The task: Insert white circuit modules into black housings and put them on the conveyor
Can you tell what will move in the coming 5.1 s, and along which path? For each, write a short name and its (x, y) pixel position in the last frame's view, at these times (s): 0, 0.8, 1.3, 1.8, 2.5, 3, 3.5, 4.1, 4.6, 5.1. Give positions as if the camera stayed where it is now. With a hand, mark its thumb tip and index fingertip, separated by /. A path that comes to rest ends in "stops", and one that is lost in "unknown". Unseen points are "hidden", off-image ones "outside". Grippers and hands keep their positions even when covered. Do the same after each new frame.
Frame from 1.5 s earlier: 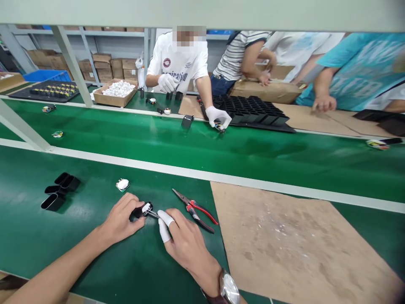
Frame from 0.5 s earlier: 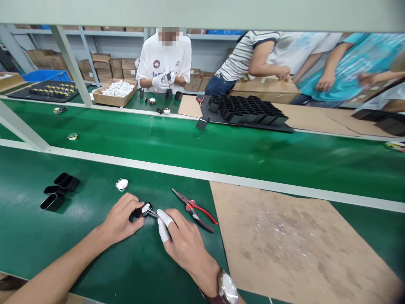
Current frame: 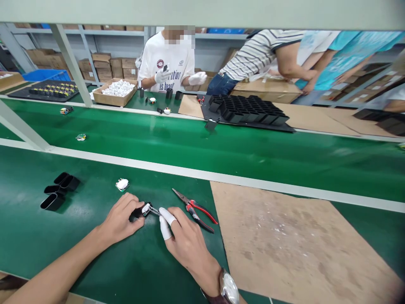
black plastic housing: (139, 212) (139, 220) (134, 218) (132, 217) (133, 218) (131, 222) (148, 223) (145, 166) (197, 161) (197, 161)
white circuit module: (146, 208) (148, 217) (141, 215) (141, 215) (142, 216) (139, 221) (151, 220) (146, 163) (199, 157) (199, 157)
metal tweezers: (157, 213) (161, 210) (161, 206) (161, 205) (162, 206) (166, 210) stops
left hand: (139, 212)/(145, 206) (147, 224)/(151, 217) (147, 224)/(150, 216) (146, 229)/(146, 212) (144, 224)/(144, 213) (144, 224)/(145, 214) (146, 226)/(149, 226) (128, 166)/(127, 164) (149, 179)/(149, 178) (167, 181)/(168, 185)
right hand: (169, 220)/(160, 211) (171, 217)/(160, 210) (154, 228)/(147, 213) (156, 227)/(150, 214) (154, 228)/(149, 216) (152, 228)/(146, 213) (164, 217)/(160, 213) (175, 217)/(170, 209) (177, 223)/(171, 215) (175, 221)/(171, 214)

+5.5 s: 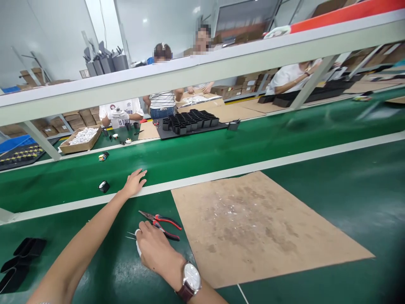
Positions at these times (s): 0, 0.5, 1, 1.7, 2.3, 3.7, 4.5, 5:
metal tweezers: (134, 236) (131, 238) (108, 248) (104, 244) (114, 235) (106, 247) stops
white circuit module: (95, 204) (126, 213) (115, 222) (115, 222) (115, 222) (112, 227) (108, 251) (107, 252)
black plastic housing: (35, 248) (35, 248) (35, 248) (35, 248) (35, 248) (78, 240) (97, 246) (98, 245)
left hand: (145, 179)/(147, 172) (128, 202)/(132, 201) (113, 241)/(122, 237) (102, 234)/(108, 237) (99, 234)/(99, 244) (73, 248)/(72, 254) (95, 254)/(96, 251) (95, 252)/(96, 251)
right hand: (142, 248)/(140, 239) (142, 246)/(139, 239) (132, 242)/(130, 244) (132, 245)/(125, 242) (138, 237)/(134, 237) (115, 228)/(113, 225) (113, 254)/(107, 246) (112, 252)/(109, 256)

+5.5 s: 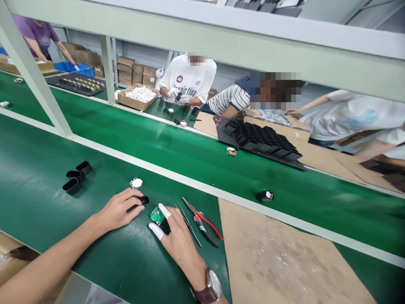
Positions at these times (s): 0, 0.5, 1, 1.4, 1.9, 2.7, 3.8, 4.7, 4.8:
white circuit module: (157, 215) (156, 216) (153, 229) (159, 220) (162, 217) stops
left hand: (142, 205)/(143, 206) (141, 206)/(143, 207) (141, 205)/(143, 206) (141, 205)/(142, 206) (141, 205)/(142, 205) (143, 215)/(148, 201) (144, 215)/(150, 198) (152, 214)/(154, 198) (152, 215)/(154, 199)
right hand: (155, 222)/(156, 204) (157, 217)/(155, 203) (158, 219)/(150, 214) (158, 224)/(155, 204) (154, 229)/(151, 218) (163, 225)/(167, 199) (190, 221)/(187, 201) (161, 225)/(162, 210) (162, 226)/(164, 206)

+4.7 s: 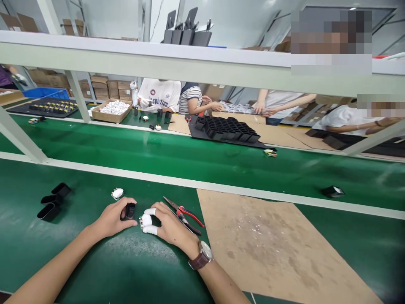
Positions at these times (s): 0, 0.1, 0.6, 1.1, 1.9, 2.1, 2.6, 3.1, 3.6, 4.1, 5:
white circuit module: (146, 221) (146, 219) (146, 217) (150, 214) (142, 221) (141, 220) (142, 220) (140, 221) (138, 223) (138, 220) (140, 219)
black plastic housing: (128, 212) (128, 212) (129, 210) (129, 219) (132, 219) (132, 220) (132, 221) (134, 222) (131, 224) (134, 223) (137, 223)
left hand: (135, 221)/(135, 205) (135, 221)/(135, 205) (131, 223)/(134, 198) (133, 226)/(136, 197) (138, 225)/(141, 209) (138, 225)/(141, 210) (139, 225)/(143, 210) (140, 228)/(146, 212) (140, 230)/(142, 217) (137, 229)/(138, 228) (138, 229)/(138, 229)
right hand: (144, 229)/(143, 214) (146, 230)/(145, 210) (151, 223)/(145, 205) (157, 218)/(147, 206) (150, 229)/(145, 212) (150, 230)/(145, 211) (148, 228)/(144, 207) (145, 231)/(142, 217) (147, 229)/(139, 222) (147, 229)/(136, 216) (149, 229)/(142, 216)

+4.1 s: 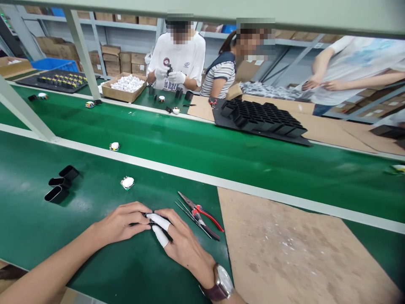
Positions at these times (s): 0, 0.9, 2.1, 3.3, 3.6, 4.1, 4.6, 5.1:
white circuit module: (149, 217) (152, 220) (152, 220) (160, 225) (169, 231) (177, 155) (225, 165) (225, 165)
black plastic housing: (145, 220) (149, 224) (150, 224) (156, 230) (164, 233) (175, 159) (223, 168) (223, 168)
white circuit module: (115, 146) (115, 146) (115, 146) (115, 146) (115, 146) (115, 146) (115, 146) (224, 165)
left hand: (148, 226)/(149, 225) (149, 226)/(149, 227) (148, 226)/(148, 227) (148, 227)/(150, 222) (149, 225)/(151, 227) (143, 152)/(139, 156) (192, 170)/(196, 163) (218, 168)/(220, 159)
right hand: (158, 228)/(148, 214) (162, 229)/(155, 214) (164, 224)/(163, 226) (162, 228)/(160, 219) (158, 227)/(156, 215) (157, 229)/(159, 229) (157, 230)/(162, 231) (159, 227)/(166, 227)

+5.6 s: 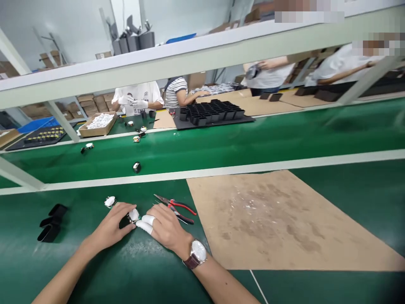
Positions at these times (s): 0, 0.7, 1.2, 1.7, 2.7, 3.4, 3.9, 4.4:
white circuit module: (134, 215) (132, 216) (132, 216) (132, 216) (133, 229) (139, 223) stops
black plastic housing: (48, 234) (48, 234) (48, 234) (48, 234) (48, 234) (60, 225) (60, 213) (69, 214)
left hand: (133, 221)/(137, 208) (136, 232)/(139, 236) (131, 222)/(131, 231) (117, 213)/(119, 217) unknown
right hand: (142, 221)/(146, 224) (146, 228)/(147, 237) (144, 226)/(144, 231) (142, 224)/(141, 227) (138, 231)/(131, 223) (139, 228)/(138, 218) (143, 227)/(138, 216) (142, 227)/(137, 221)

